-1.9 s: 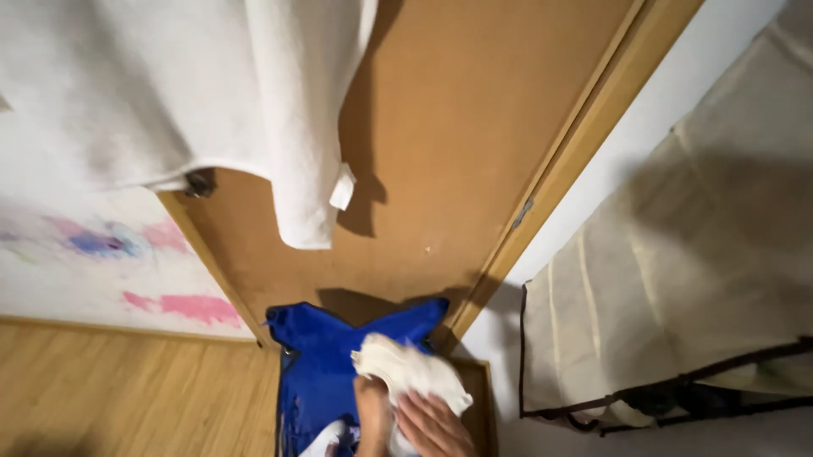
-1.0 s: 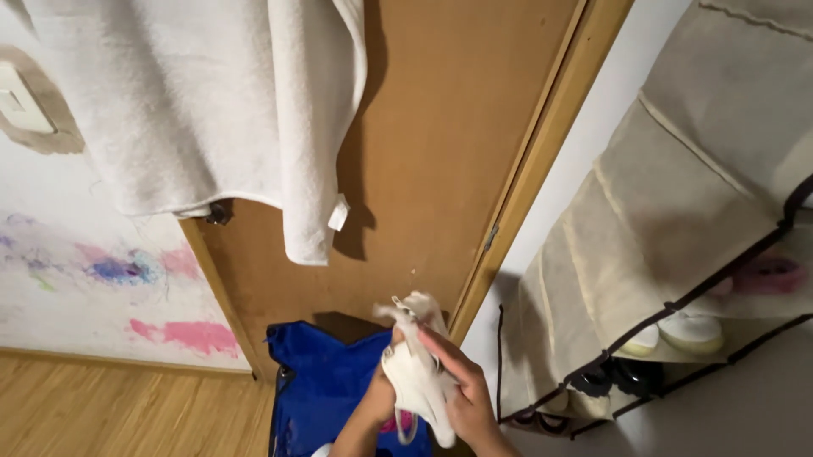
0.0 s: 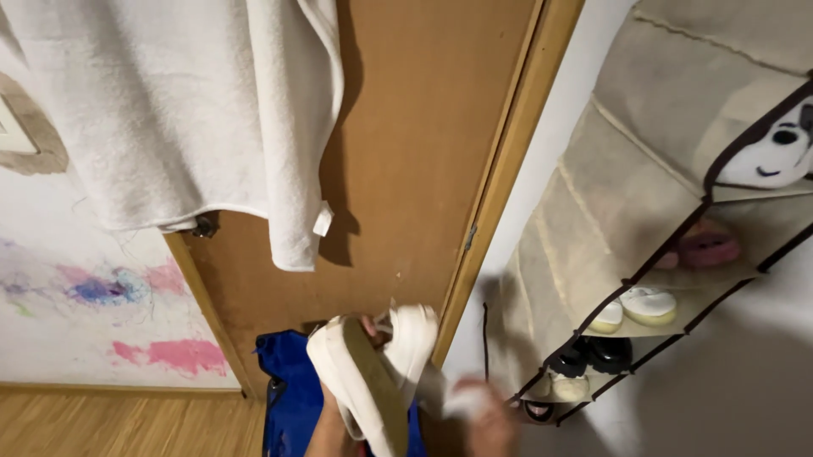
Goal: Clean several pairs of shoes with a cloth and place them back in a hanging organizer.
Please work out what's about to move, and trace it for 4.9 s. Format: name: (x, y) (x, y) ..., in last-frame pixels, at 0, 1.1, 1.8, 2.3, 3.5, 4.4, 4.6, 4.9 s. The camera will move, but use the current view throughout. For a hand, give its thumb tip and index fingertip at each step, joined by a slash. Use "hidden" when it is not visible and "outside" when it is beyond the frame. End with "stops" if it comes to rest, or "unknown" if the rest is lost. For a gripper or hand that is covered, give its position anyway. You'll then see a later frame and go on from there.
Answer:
white lace-up sneaker: (357, 385) (414, 332) (538, 343) (542, 355) (570, 345) (703, 313) (749, 298) (801, 243)
white lace-up sneaker: (409, 349) (452, 325) (487, 352) (497, 328) (537, 341) (646, 283) (697, 276) (806, 242)
white cleaning cloth: (455, 399) (450, 410) (523, 417) (514, 428) (525, 421) (636, 394) (682, 392) (727, 349)
left hand: (386, 333)/(402, 340) (393, 289)/(405, 274) (471, 301)/(460, 281) (541, 349)/(530, 315) (508, 381)/(524, 346) (595, 341)/(634, 327) (643, 328)/(683, 320) (730, 312)/(786, 299)
right hand: (486, 402)/(473, 382) (461, 439)/(463, 420) (551, 372)/(542, 347) (549, 391)/(540, 356) (562, 388)/(551, 352) (660, 376)/(723, 304) (717, 375)/(787, 305) (807, 335)/(806, 302)

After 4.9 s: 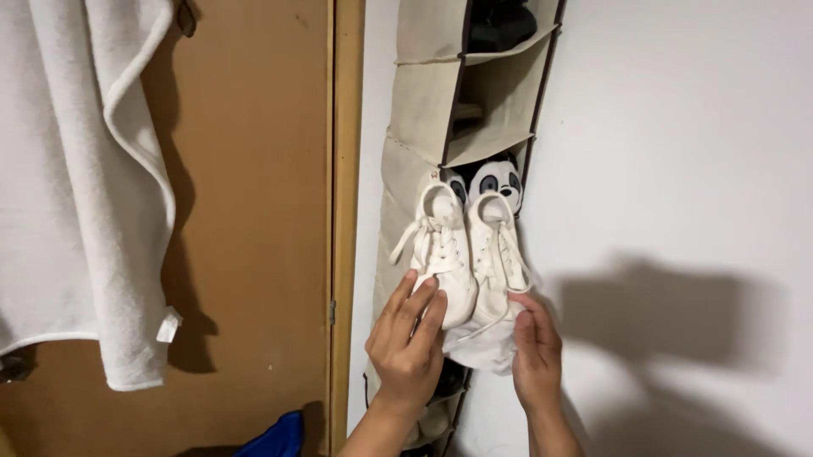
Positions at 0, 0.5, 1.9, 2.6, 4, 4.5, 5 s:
white lace-up sneaker: (497, 258) (545, 225) outside outside outside outside outside
white lace-up sneaker: (443, 256) (467, 231) outside outside outside outside outside
white cleaning cloth: (483, 345) (516, 297) outside outside outside outside (538, 10)
left hand: (427, 313)/(440, 294) (448, 283)/(463, 265) outside outside outside outside outside
right hand: (516, 318)/(515, 296) (515, 290)/(546, 259) outside outside outside outside outside

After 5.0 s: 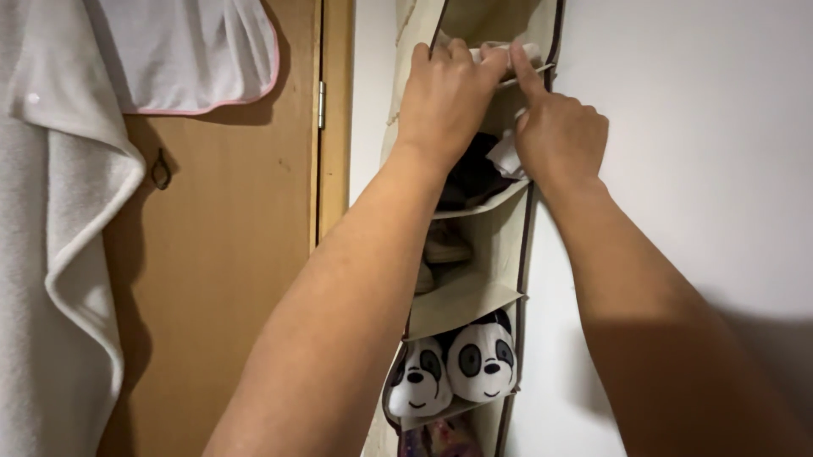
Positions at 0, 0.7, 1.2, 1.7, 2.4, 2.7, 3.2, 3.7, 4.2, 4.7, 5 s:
white cleaning cloth: (507, 155) (529, 151) (554, 300) outside outside outside outside outside outside outside outside
left hand: (477, 71)/(487, 51) (483, 206)/(475, 187) (453, 287)/(458, 256) outside outside outside outside outside outside outside outside
right hand: (535, 115)/(520, 44) (510, 175)/(495, 162) (570, 300)/(564, 267) outside outside outside outside outside outside outside outside

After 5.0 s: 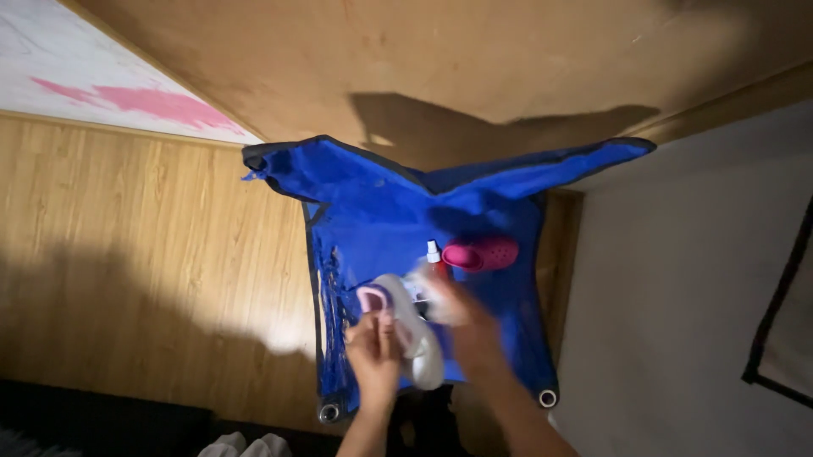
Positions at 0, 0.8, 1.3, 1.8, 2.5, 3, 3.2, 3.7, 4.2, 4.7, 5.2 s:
white cleaning cloth: (429, 287) (462, 315) (473, 278) (515, 344) hidden hidden hidden hidden hidden hidden hidden
white and pink Minnie Mouse sneaker: (404, 330) (418, 326) (374, 313) (386, 295) (473, 382) outside outside outside outside outside hidden
pink clog: (480, 254) (480, 254) (480, 254) (474, 322) (501, 408) outside outside outside outside outside outside
left hand: (383, 314)/(386, 321) (417, 324)/(403, 312) (378, 326)/(359, 317) (416, 377)/(402, 335) outside unknown
right hand: (447, 322)/(431, 299) (453, 323)/(465, 298) (478, 282)/(472, 265) (521, 352)/(506, 336) unknown

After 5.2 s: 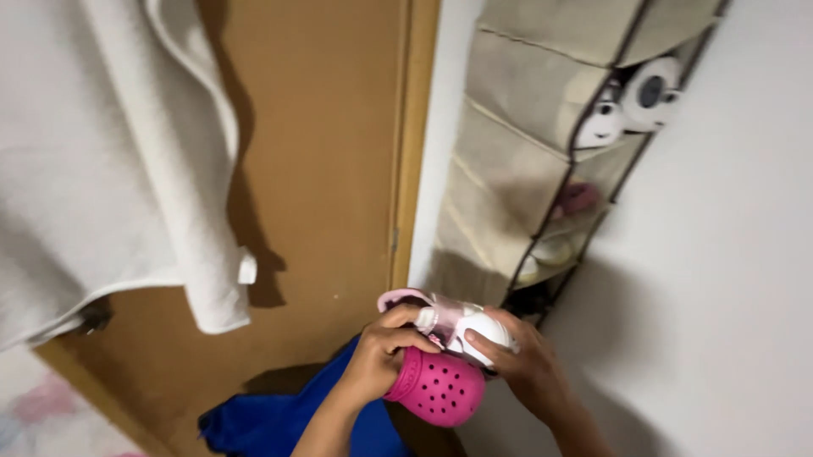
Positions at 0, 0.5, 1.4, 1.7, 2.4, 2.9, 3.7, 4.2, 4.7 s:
white cleaning cloth: (517, 318) (666, 316) (762, 210) (778, 198) (789, 168) hidden hidden hidden hidden
white and pink Minnie Mouse sneaker: (451, 325) (601, 274) (762, 129) (785, 115) (778, 108) (702, 155) (737, 10) (726, 3) (704, 11)
pink clog: (429, 385) (501, 263) (635, 167) (640, 145) (701, 198) (672, 233) (646, 154) (628, 138) (629, 129)
left hand: (423, 358)/(432, 344) (498, 263)/(492, 239) (626, 157)/(635, 132) (622, 138)/(637, 102) (668, 155)/(709, 138) (651, 198)/(675, 180) (638, 117)/(644, 101) (621, 92)/(618, 93) (634, 84)/(627, 88)
right hand: (490, 347)/(477, 323) (637, 301)/(662, 284) (783, 182)/outside (803, 168)/outside outside (741, 187)/(755, 159) (748, 50)/outside (742, 49)/outside (713, 56)/(729, 4)

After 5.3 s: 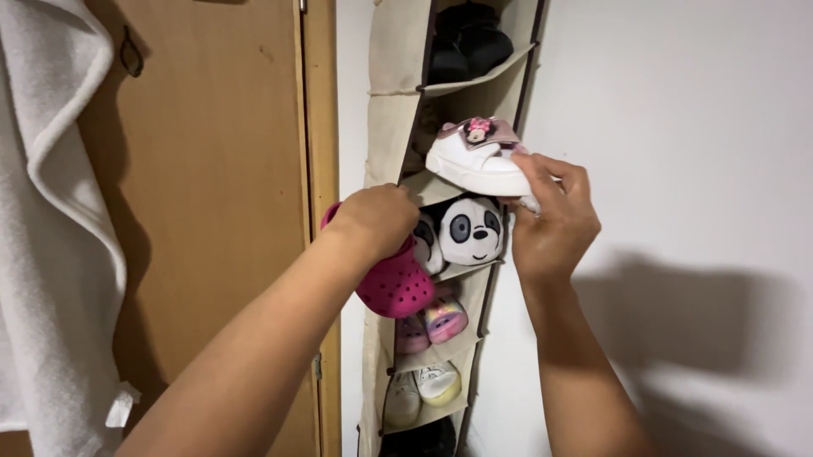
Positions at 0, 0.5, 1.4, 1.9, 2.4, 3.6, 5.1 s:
white cleaning cloth: (528, 203) (516, 199) (495, 191) hidden hidden (473, 177) (526, 292)
white and pink Minnie Mouse sneaker: (478, 159) (453, 163) (454, 158) (453, 154) (440, 152) (441, 140) (442, 136)
pink clog: (387, 277) (405, 278) (406, 278) (407, 278) (413, 274) (406, 273) (493, 221)
left hand: (398, 224)/(397, 227) (405, 229)/(408, 227) (395, 233)/(405, 228) (400, 231)/(414, 223) (400, 231)/(408, 231) (388, 234)/(399, 231) (454, 171)/(452, 157)
right hand: (508, 190)/(514, 152) (485, 197)/(468, 158) (487, 192)/(475, 149) (491, 189)/(467, 148) (472, 176)/(447, 142) (480, 179)/(455, 139) (518, 264)/(541, 233)

